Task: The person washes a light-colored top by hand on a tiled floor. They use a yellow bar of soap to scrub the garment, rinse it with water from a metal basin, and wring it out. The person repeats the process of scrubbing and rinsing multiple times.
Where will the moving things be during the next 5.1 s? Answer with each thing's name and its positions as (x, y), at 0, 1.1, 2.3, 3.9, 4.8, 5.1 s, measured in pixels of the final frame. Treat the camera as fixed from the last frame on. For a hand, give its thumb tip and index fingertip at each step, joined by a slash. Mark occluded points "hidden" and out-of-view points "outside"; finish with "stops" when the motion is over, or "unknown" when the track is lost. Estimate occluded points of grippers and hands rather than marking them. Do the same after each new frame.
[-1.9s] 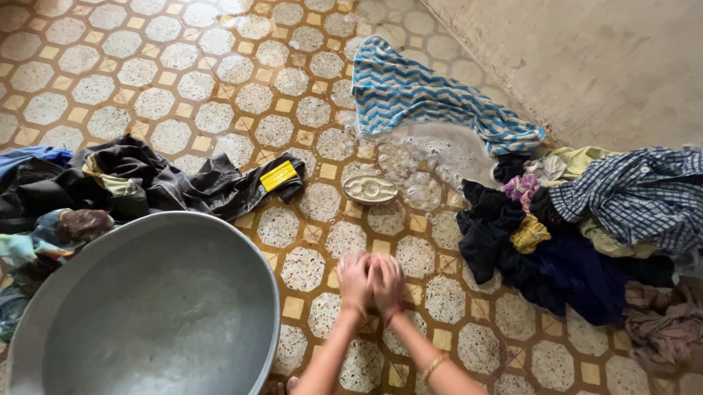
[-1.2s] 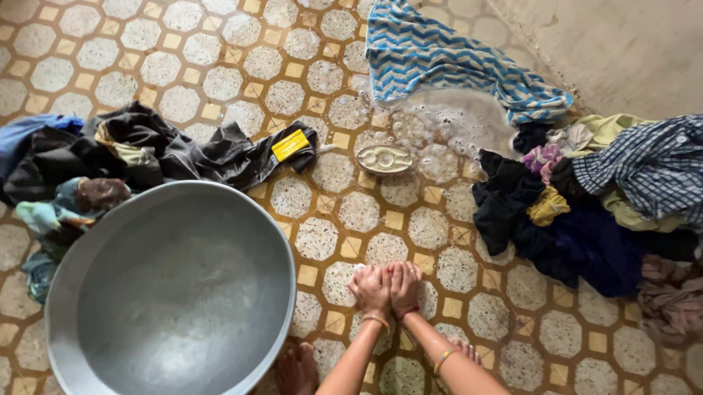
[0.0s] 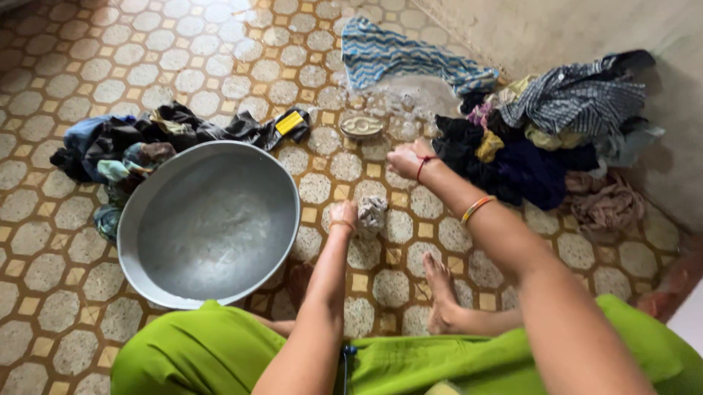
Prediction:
light-colored top: (371, 213) (362, 199) (337, 187) (391, 167) (372, 202) (370, 199)
left hand: (352, 205)/(353, 207) (365, 163)/(350, 150) (343, 121)/(341, 103) (325, 160)/(325, 157) (363, 210)/(334, 186) (365, 212)/(334, 188)
right hand: (389, 170)/(398, 164) (373, 159)/(376, 157) (383, 183)/(387, 169) (393, 205)/(381, 195) (364, 162)/(362, 140) (363, 142)/(359, 111)

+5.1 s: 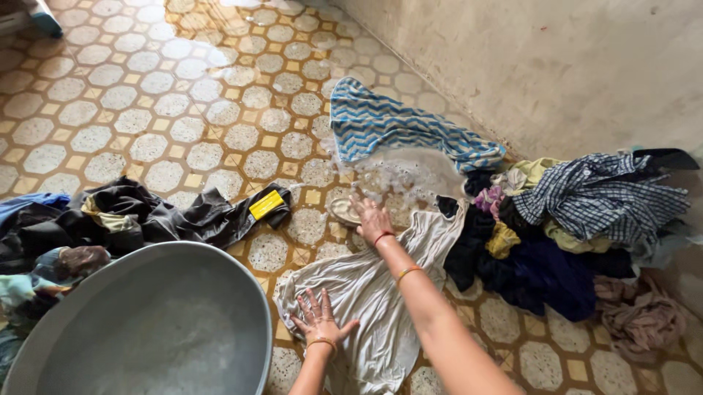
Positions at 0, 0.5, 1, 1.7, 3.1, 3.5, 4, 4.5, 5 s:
light-colored top: (368, 302) (368, 302) (371, 312) (344, 242) (336, 240) (336, 240) (336, 240) (336, 240) (338, 247)
oval cream scrub brush: (351, 211) (393, 226) (396, 232) (385, 179) (361, 303) (352, 316) (366, 303) (446, 260) (444, 271)
left hand: (359, 321)/(322, 288) (356, 322)/(320, 289) (327, 282)/(316, 283) (312, 243)/(288, 233) (335, 336)/(320, 306) (336, 335)/(321, 306) (340, 336)/(324, 306) (342, 338)/(324, 307) (330, 328)/(316, 311)
right hand: (355, 231)/(351, 197) (383, 242)/(406, 218) (390, 250)/(405, 214) (379, 199)/(399, 166) (367, 281)/(358, 272) (359, 283)/(357, 276) (359, 308)/(353, 291) (426, 265)/(433, 243) (389, 248)/(389, 241)

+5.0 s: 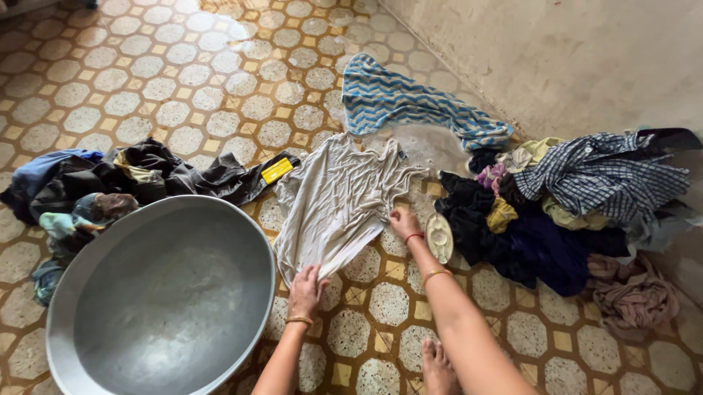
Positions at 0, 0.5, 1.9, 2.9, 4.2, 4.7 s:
light-colored top: (341, 203) (347, 196) (350, 216) (338, 208) stops
yellow soap bar: (277, 170) (277, 170) (277, 170) (275, 168) (381, 220) (361, 240)
left hand: (330, 279)/(318, 264) (337, 268)/(325, 264) (329, 325)/(326, 320) (285, 172)/(282, 164) (175, 257)/(190, 263) (349, 245)/(339, 238)
right hand: (390, 213)/(391, 207) (387, 218)/(393, 207) (424, 216)/(428, 212) (416, 240)/(428, 221) (388, 193)/(374, 197) (366, 220)/(354, 220)

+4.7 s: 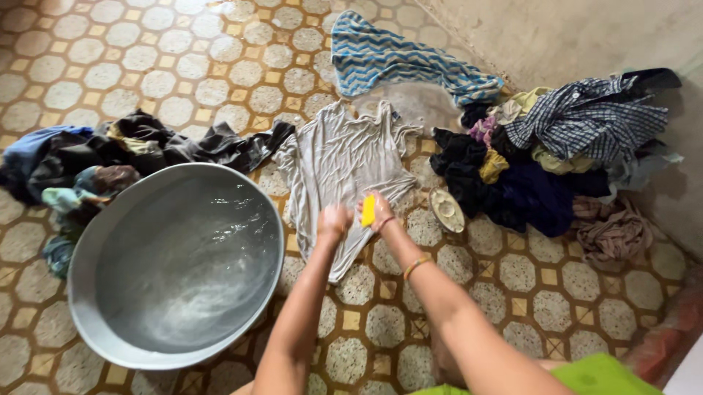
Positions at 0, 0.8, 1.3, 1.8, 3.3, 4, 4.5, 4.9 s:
yellow soap bar: (368, 210) hidden hidden (378, 199) (384, 208) (260, 180) stops
left hand: (357, 216)/(346, 210) (355, 269)/(329, 229) stops
right hand: (370, 191)/(359, 192) (357, 231)/(354, 227) (367, 215)/(365, 213) (371, 219)/(363, 202) (376, 199)/(379, 189) (388, 185)/(394, 179) (394, 190)/(394, 178) (382, 207)/(393, 185)

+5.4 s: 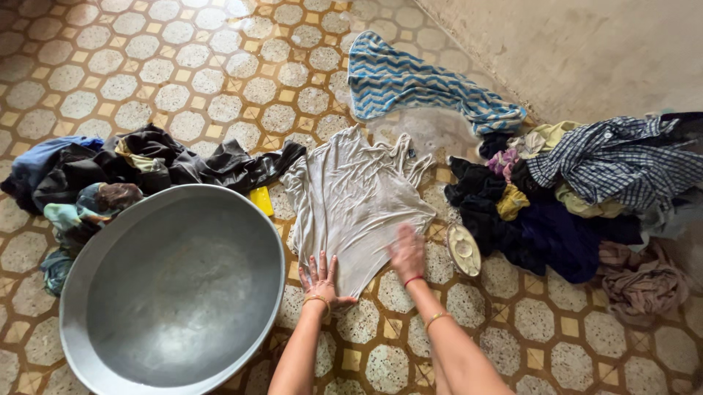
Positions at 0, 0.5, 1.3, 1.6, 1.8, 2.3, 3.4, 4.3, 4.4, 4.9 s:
right hand: (381, 247)/(393, 225) (386, 233)/(389, 233) (393, 225)/(393, 228) (383, 234)/(390, 232) (385, 232)/(391, 229) stops

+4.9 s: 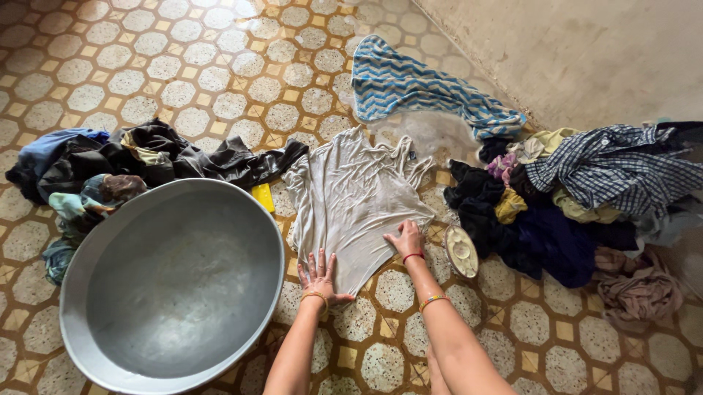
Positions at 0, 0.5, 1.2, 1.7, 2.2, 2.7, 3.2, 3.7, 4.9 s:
oval cream scrub brush: (461, 251) (461, 251) (461, 251) (366, 258) (344, 286) (358, 276) (369, 258) (382, 231) (395, 242)
left hand: (354, 302)/(331, 253) (354, 303)/(332, 253) (353, 304)/(331, 252) (339, 306)/(330, 250) (340, 307)/(324, 252) stops
right hand: (386, 233)/(401, 229) (391, 228)/(400, 228) (414, 224)/(426, 205) (354, 252)/(349, 255) (346, 277)/(342, 265) (346, 278)/(341, 278) (360, 265)/(351, 257) (370, 233)/(375, 225) (387, 235)/(397, 242)

